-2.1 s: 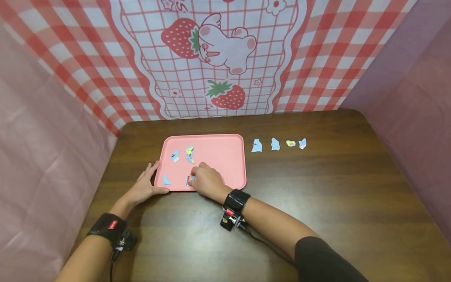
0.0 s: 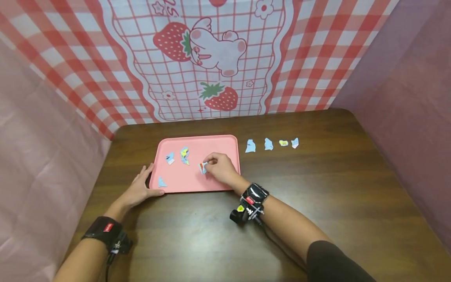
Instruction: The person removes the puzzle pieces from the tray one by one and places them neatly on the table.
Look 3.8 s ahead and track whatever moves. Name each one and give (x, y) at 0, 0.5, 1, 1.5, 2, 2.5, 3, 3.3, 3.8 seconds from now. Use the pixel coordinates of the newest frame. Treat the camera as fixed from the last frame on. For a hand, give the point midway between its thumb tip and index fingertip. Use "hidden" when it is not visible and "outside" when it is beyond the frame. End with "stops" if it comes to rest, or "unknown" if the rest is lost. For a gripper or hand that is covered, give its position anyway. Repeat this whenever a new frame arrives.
blue puzzle piece with red stripe: (204, 168) (214, 163) (223, 158) (230, 158) (238, 155) (242, 153) (251, 150) (256, 149) (266, 149)
right hand: (210, 165) (220, 159) (230, 154) (236, 154) (243, 151) (248, 149) (257, 147) (262, 146) (272, 146)

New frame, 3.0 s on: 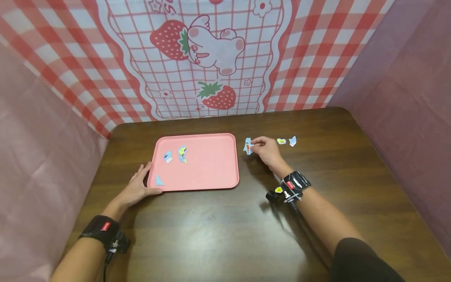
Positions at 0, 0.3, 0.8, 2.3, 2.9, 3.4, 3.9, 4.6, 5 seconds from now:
blue puzzle piece with red stripe: (249, 149) (255, 148) (264, 148) (300, 141) (305, 140) stops
right hand: (255, 146) (260, 145) (270, 145) (306, 137) (311, 136) (313, 137) (313, 137) (304, 135) (278, 137)

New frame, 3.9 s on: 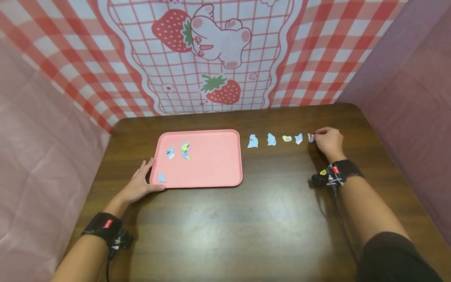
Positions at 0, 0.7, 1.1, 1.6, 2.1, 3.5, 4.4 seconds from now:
right hand: (320, 135) (312, 133) (284, 134) (245, 140) (222, 145) (192, 151) (192, 149)

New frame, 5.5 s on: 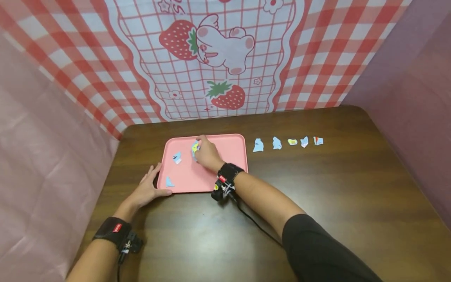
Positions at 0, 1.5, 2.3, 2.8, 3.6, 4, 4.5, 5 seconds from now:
large blue and yellow puzzle piece: (195, 150) (213, 155) (239, 147) (253, 145) (275, 141) (287, 139) (309, 136) (325, 136)
right hand: (202, 145) (218, 154) (244, 144) (258, 142) (280, 140) (292, 138) (314, 134) (330, 135)

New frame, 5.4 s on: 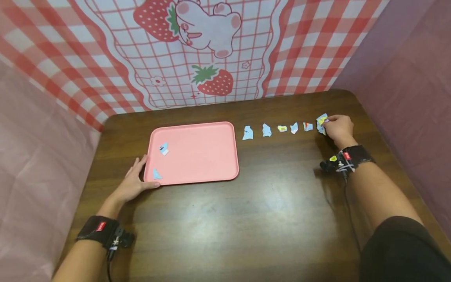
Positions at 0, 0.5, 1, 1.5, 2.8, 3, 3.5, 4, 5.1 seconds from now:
right hand: (327, 122) (331, 122) (331, 122) (331, 124) (280, 116) (245, 123) (197, 141) (181, 146) (168, 148)

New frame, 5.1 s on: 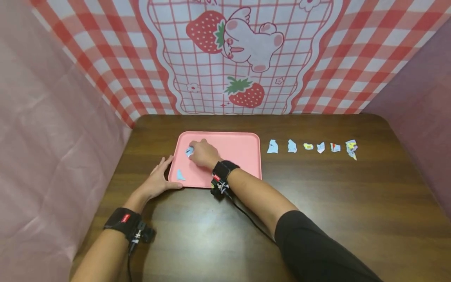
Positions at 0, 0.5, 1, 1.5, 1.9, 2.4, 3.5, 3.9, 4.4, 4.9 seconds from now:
blue and white puzzle piece with dark mark: (190, 151) (189, 155) (207, 155) (236, 156) (269, 152) (303, 148) (364, 145) (375, 145) (368, 145) (368, 145)
right hand: (194, 151) (198, 153) (213, 145) (242, 149) (273, 148) (310, 144) (371, 143) (380, 143) (373, 143) (375, 143)

